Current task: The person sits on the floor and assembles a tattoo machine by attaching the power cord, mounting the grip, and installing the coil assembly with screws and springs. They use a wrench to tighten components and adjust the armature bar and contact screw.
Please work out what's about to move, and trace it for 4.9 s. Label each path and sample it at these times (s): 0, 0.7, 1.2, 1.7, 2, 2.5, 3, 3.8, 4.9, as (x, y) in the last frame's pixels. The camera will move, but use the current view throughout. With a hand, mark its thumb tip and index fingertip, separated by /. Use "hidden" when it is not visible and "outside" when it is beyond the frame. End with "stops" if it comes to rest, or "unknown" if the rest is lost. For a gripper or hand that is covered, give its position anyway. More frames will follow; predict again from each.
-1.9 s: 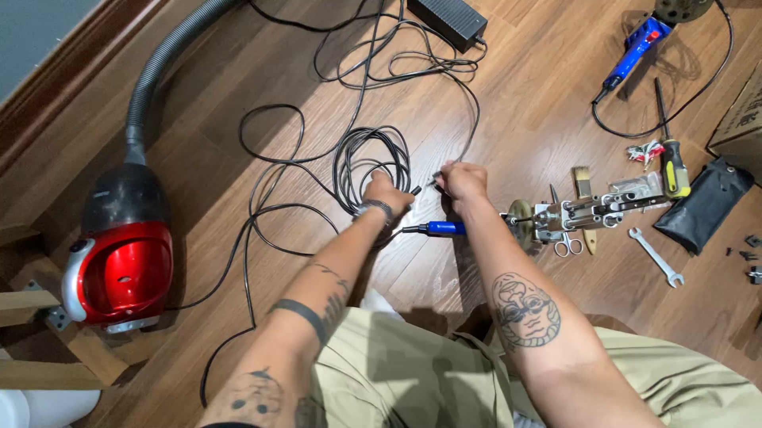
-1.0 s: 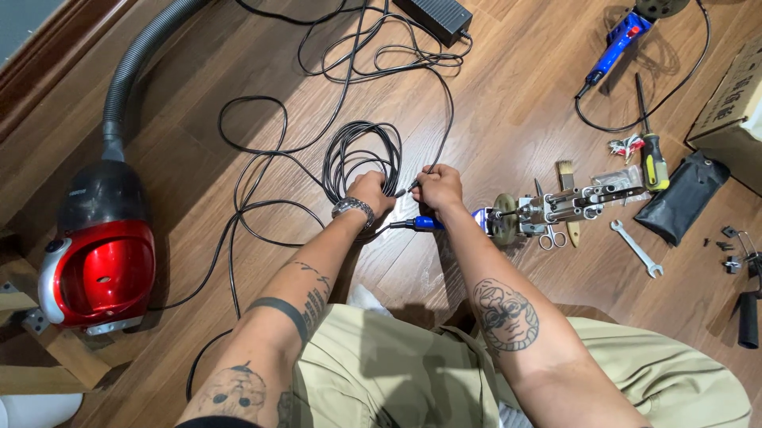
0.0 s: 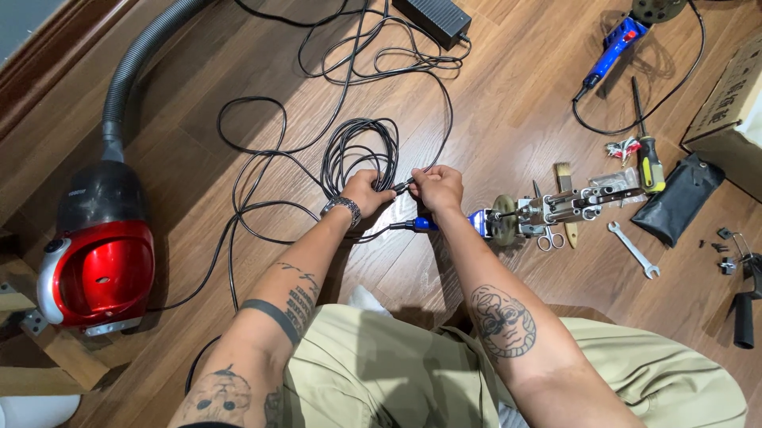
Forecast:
blue-handled metal tufting gun: (517, 219) (517, 219) (502, 215) (505, 209) (502, 207) (500, 212) (498, 211) (497, 208) (505, 183)
left hand: (393, 196)/(389, 187) (392, 195)/(387, 186) (447, 233)/(444, 198) (445, 227)/(441, 213) (450, 229)/(441, 214) (453, 226)/(440, 210) (454, 209)/(441, 213) (455, 208)/(440, 211) (449, 230)/(463, 186)
right hand: (418, 172)/(424, 176) (400, 172)/(420, 180) (478, 266)/(492, 269) (485, 242)/(534, 210) (490, 242)/(532, 204) (530, 223)/(530, 207) (529, 223)/(528, 204) (532, 223)/(530, 203) (544, 203)/(537, 195)

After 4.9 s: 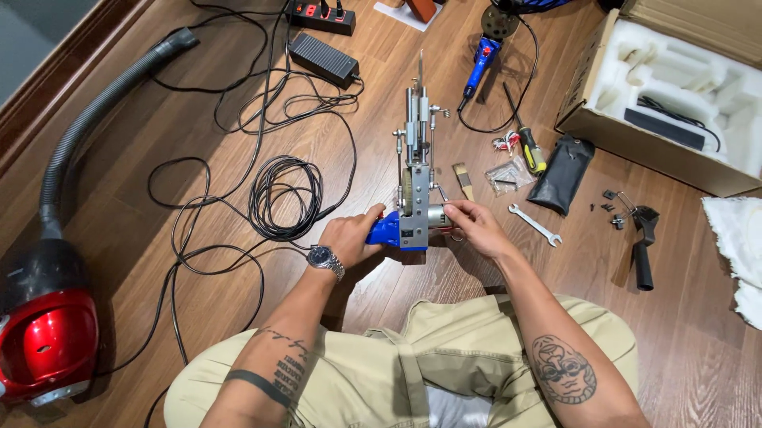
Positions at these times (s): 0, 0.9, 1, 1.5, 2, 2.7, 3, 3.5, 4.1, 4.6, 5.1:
blue-handled metal tufting gun: (414, 196) (414, 199) (415, 198) (414, 198) (411, 202) (411, 205) (408, 209) (409, 224) (409, 221) (408, 222) (421, 219)
left hand: (377, 246)/(380, 205) (379, 250)/(381, 211) (379, 249)/(382, 211) (379, 249)/(381, 210) (379, 250)/(370, 223) (402, 245)/(373, 243) (384, 245)/(370, 233) (376, 244)/(365, 232) (378, 247)/(363, 235) (376, 245)/(360, 234) (383, 251)/(374, 239)
right hand: (449, 207)/(444, 202) (444, 209)/(441, 208) (443, 210)/(439, 208) (445, 209)/(441, 207) (445, 214)/(442, 203) (442, 214)/(438, 201) (437, 223)/(434, 205) (435, 234)/(434, 211) (433, 230)/(429, 211) (433, 230)/(429, 209) (440, 223)/(438, 211)

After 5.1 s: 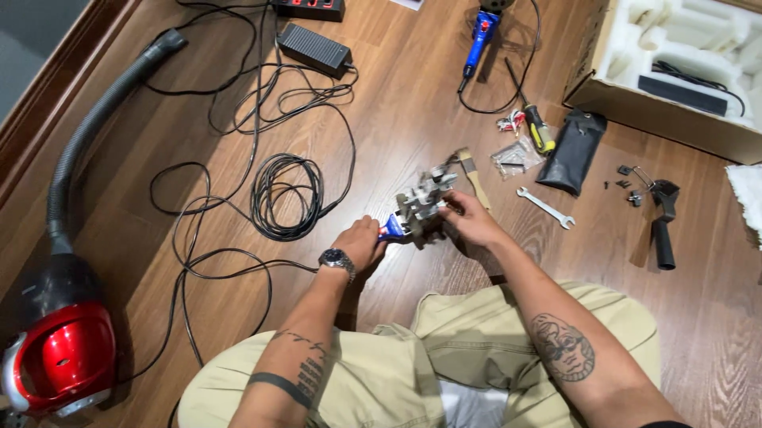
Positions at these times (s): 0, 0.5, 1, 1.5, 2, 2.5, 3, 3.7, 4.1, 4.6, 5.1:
blue-handled metal tufting gun: (419, 210) (434, 198) (429, 204) (422, 214) (425, 213) (440, 225) (416, 238) stops
black handle with round mount: (662, 224) (662, 224) (662, 224) (662, 224) (659, 212) (658, 233) (626, 211) (443, 220) (422, 214) (401, 203) (399, 200)
left hand: (383, 245)/(374, 233) (389, 242)/(381, 229) (389, 243)/(381, 228) (382, 245)/(375, 228) (378, 246)/(379, 228) (381, 251)/(384, 232) (353, 211)/(352, 188) (437, 222)/(427, 187) (421, 221)/(425, 180) (413, 220)/(412, 182) (413, 221)/(420, 177)
right hand: (440, 213)/(437, 201) (454, 212)/(450, 202) (449, 215)/(445, 200) (480, 201)/(479, 181) (641, 219)/(662, 217) (656, 232)/(658, 231) (610, 205)/(627, 202) (449, 237)/(458, 224) (453, 215)/(449, 160) (441, 220)/(436, 169) (441, 221)/(430, 174)

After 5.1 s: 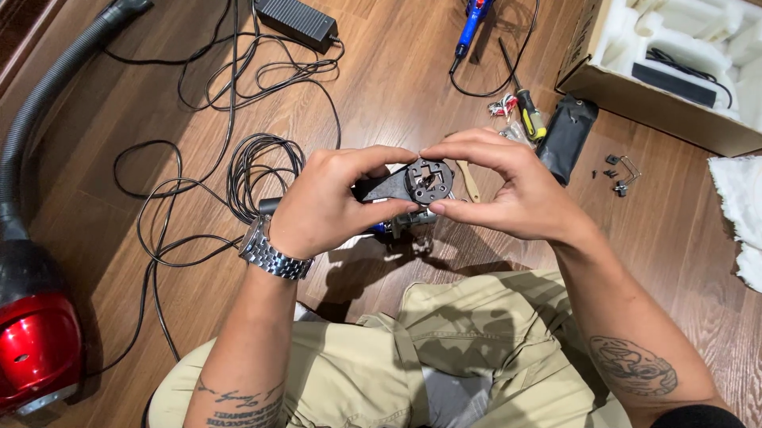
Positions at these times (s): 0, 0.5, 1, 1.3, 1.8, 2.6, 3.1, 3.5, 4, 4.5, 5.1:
black handle with round mount: (391, 187) (388, 189) (382, 190) (377, 195) (379, 195) (380, 194) (383, 196) (396, 193) (395, 191) (407, 188) (420, 186)
left hand: (404, 207)/(413, 159) (396, 213)/(406, 169) (389, 215)/(396, 175) (397, 221)/(396, 178) (400, 217)/(396, 179) (397, 216)/(391, 182) (407, 221)/(407, 177) (408, 220)/(407, 178) (407, 215)/(409, 172) (409, 217)/(411, 172) (404, 218)/(401, 174)
right hand: (434, 207)/(423, 156) (430, 214)/(417, 165) (421, 217)/(408, 169) (419, 222)/(404, 174) (423, 219)/(408, 172) (427, 211)/(416, 173) (424, 216)/(421, 181) (424, 226)/(420, 174) (435, 217)/(431, 180) (530, 158)/(524, 145) (607, 196)/(620, 190)

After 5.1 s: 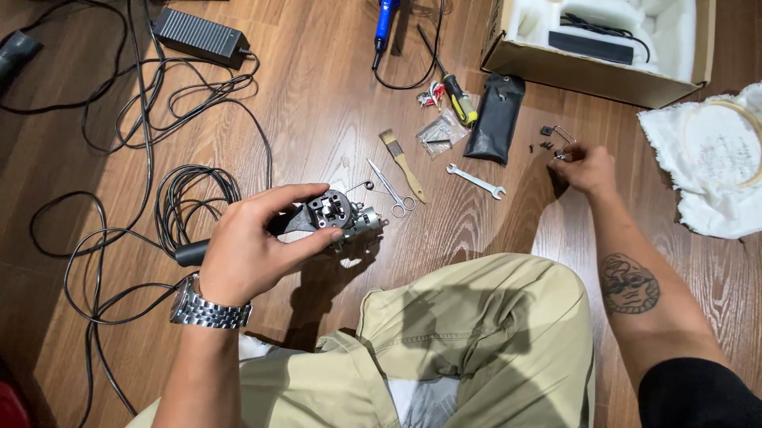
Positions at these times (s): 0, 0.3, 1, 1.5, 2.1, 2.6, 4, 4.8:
small black metal bracket: (562, 156) (557, 156) (395, 143) (348, 163) (332, 180) (324, 191) (307, 203) (303, 202)
left hand: (331, 236)/(321, 190) (334, 232)/(324, 186) (334, 237)/(330, 191) (332, 241)/(328, 195) (330, 241)/(326, 195) (330, 240)/(292, 195) stops
right hand: (555, 166)/(566, 158) (561, 170)/(560, 158) (411, 152)/(406, 122) (372, 173)/(355, 137) (358, 198)/(327, 168) (351, 211)/(317, 182) (336, 202)/(319, 191) (335, 199)/(312, 189)

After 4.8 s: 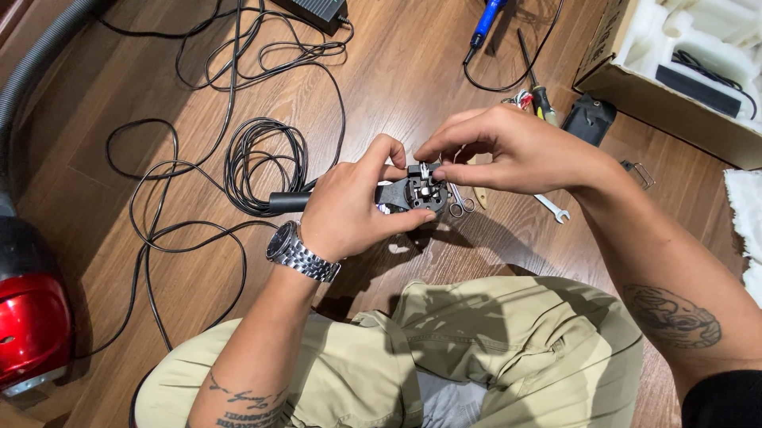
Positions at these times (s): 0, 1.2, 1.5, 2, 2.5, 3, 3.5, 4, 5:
right hand: (444, 177)/(422, 163) (443, 175)/(418, 161) (443, 178)/(419, 160) (438, 176)/(418, 169) (432, 181)/(412, 176) (432, 182)/(414, 173) (445, 172)/(431, 155) stops

